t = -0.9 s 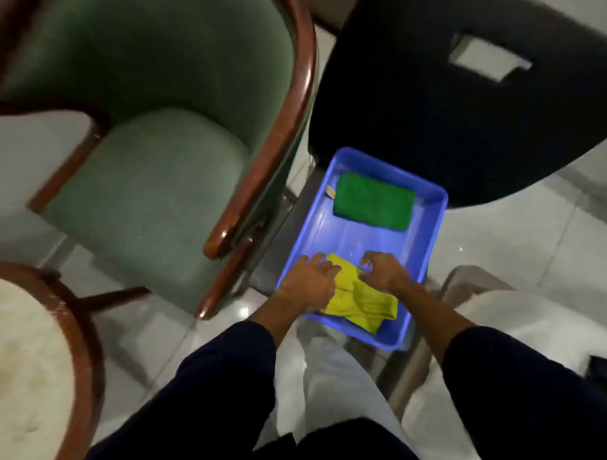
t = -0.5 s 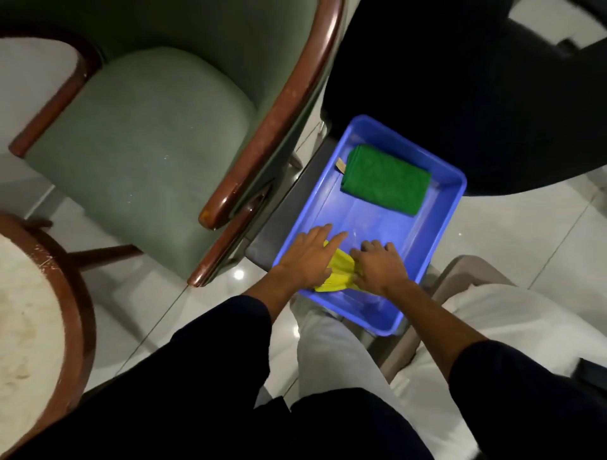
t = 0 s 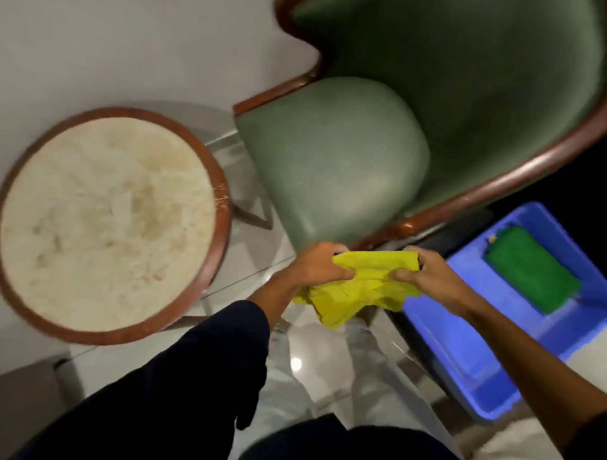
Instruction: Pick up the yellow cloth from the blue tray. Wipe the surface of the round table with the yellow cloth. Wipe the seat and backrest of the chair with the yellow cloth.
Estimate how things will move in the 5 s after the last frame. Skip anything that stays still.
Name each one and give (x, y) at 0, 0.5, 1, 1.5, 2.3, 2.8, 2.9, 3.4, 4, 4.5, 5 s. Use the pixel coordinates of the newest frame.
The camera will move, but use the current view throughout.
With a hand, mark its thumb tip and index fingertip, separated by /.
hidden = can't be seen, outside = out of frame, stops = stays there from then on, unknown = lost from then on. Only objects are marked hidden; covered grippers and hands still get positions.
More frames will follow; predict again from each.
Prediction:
yellow cloth: (362, 283) (202, 226) (178, 149) (208, 195) (318, 171) (345, 134) (389, 130) (289, 143) (309, 173) (332, 151) outside
left hand: (343, 278)/(340, 269) (150, 218)/(155, 210) (139, 218)/(124, 203) (134, 216)/(124, 202) (274, 169)/(269, 155) (238, 164)/(227, 152) (236, 165)/(227, 153) (237, 163)/(230, 156) (260, 165)/(254, 158) (323, 144)/(320, 136) (570, 7)/outside
right hand: (382, 272)/(384, 263) (198, 209)/(216, 189) (146, 157)/(161, 138) (185, 210)/(184, 189) (327, 186)/(348, 162) (332, 133)/(342, 118) (367, 125)/(384, 115) (267, 154)/(274, 136) (290, 182)/(304, 158) (349, 166)/(363, 158) outside

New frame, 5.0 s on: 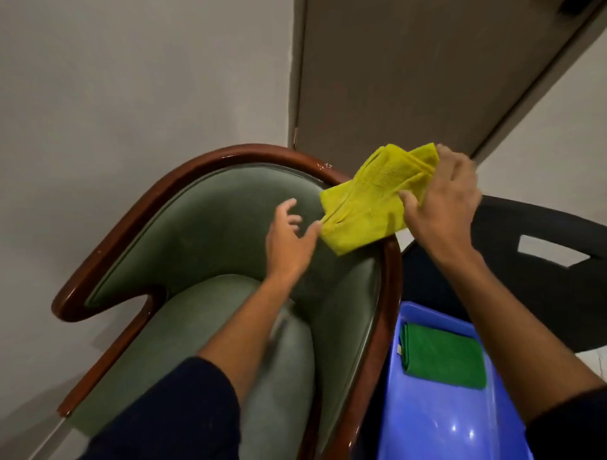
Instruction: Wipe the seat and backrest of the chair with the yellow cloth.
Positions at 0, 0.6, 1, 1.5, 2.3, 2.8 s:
yellow cloth: (377, 196) (306, 174) (223, 159) (215, 208) outside outside
left hand: (311, 224)/(291, 202) (181, 249)/(137, 201) (167, 214)/(136, 198) (144, 201)/(137, 195) (182, 457)/outside outside
right hand: (391, 197)/(425, 163) (282, 172)/(304, 153) (190, 193)/(187, 169) (226, 229)/(196, 227) outside outside/(238, 458)

